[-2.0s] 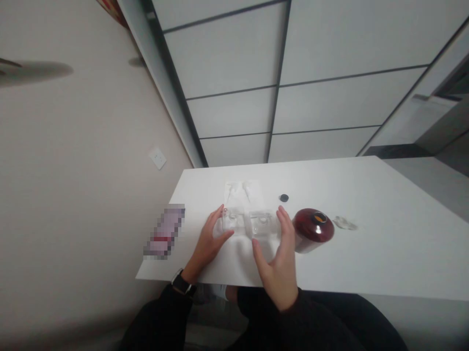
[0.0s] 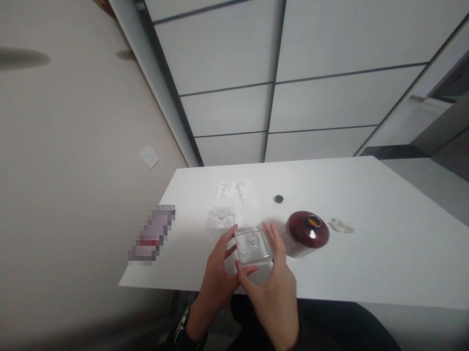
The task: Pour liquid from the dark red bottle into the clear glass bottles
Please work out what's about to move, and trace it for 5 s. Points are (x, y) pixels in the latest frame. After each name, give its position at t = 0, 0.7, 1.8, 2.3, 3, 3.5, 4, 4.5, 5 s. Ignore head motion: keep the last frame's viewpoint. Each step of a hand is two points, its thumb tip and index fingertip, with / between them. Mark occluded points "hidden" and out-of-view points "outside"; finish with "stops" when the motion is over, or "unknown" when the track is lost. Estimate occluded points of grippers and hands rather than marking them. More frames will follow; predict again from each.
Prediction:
clear square glass bottle: (253, 248) (242, 259) (220, 250) (222, 246) stops
dark red bottle: (305, 233) (305, 233) (260, 255) stops
left hand: (252, 264)/(235, 230) (243, 274)/(230, 244) (220, 267)/(223, 232) (221, 265)/(232, 226) (222, 265)/(241, 226) (222, 263)/(241, 225) (219, 261)/(238, 227) (219, 262)/(240, 226) (221, 260)/(242, 227)
right hand: (245, 257)/(267, 225) (322, 238)/(340, 243) (246, 276)/(255, 225) stops

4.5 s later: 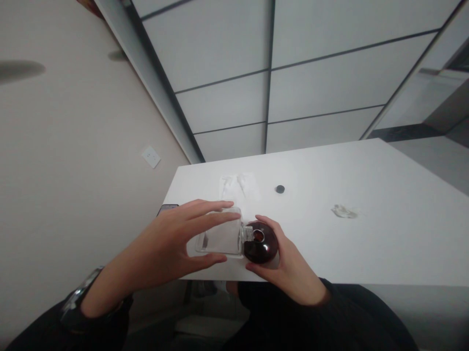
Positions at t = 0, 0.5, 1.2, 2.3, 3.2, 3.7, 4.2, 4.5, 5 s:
left hand: (221, 251)/(238, 217) (223, 250)/(241, 218) (222, 248)/(241, 218) (221, 249)/(245, 219) (223, 248)/(245, 218) (224, 249)/(241, 222) (226, 249)/(244, 224) stops

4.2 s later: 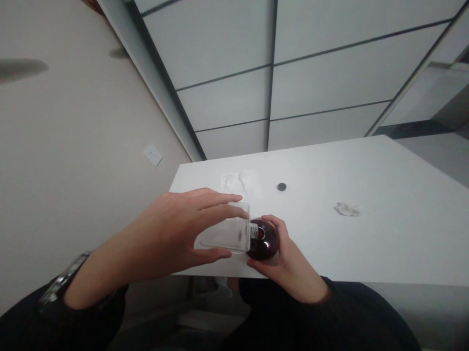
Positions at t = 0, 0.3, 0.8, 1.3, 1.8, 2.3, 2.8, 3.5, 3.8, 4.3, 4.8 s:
clear square glass bottle: (226, 230) (227, 230) (228, 230) (231, 231) (232, 232) (234, 233) (235, 234) (239, 235) (241, 234) (244, 234) (250, 235)
left hand: (226, 245)/(243, 220) (225, 245)/(243, 219) (226, 245)/(246, 219) (227, 246)/(249, 220) (228, 245)/(251, 221) (230, 245)/(253, 221) (230, 245)/(255, 221) (233, 246)/(258, 221) (236, 244)/(259, 220) (237, 242)/(265, 221) (243, 241)/(269, 223)

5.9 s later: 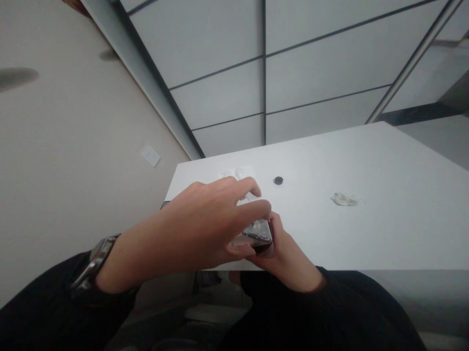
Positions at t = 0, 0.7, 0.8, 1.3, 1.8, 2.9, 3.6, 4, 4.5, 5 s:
clear square glass bottle: (252, 230) (260, 231) (260, 231) (262, 230) (263, 232) (270, 232) (272, 234) stops
left hand: (249, 244)/(256, 221) (248, 243)/(262, 222) (248, 243)/(262, 223) (249, 241)/(265, 221) (249, 237)/(264, 222) (254, 234)/(273, 221) (256, 234)/(273, 223) (256, 230)/(275, 222) stops

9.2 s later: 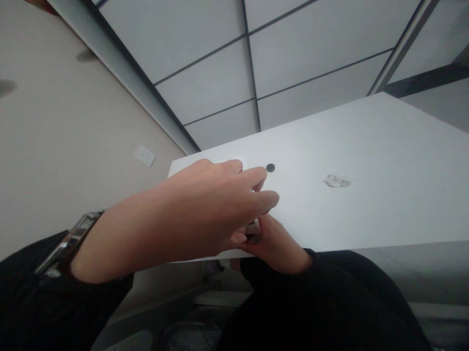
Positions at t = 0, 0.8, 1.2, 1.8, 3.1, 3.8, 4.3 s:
clear square glass bottle: (253, 223) (253, 223) (248, 220) (202, 228) (240, 195) stops
clear square glass bottle: hidden hidden hidden hidden hidden (215, 208) (229, 226)
dark red bottle: (253, 238) (253, 238) (252, 235) (245, 224) (277, 224) (284, 218) (287, 221)
left hand: (241, 222)/(252, 212) (242, 226)/(252, 213) (238, 227)/(246, 214) (219, 236)/(210, 200) (240, 190)/(237, 176) (217, 218)/(204, 197) (232, 239)/(222, 213)
right hand: (234, 241)/(237, 212) (232, 241)/(237, 211) (233, 242)/(237, 205) (237, 245)/(240, 207) (264, 236)/(278, 202) (268, 231)/(290, 202) (267, 236)/(290, 204)

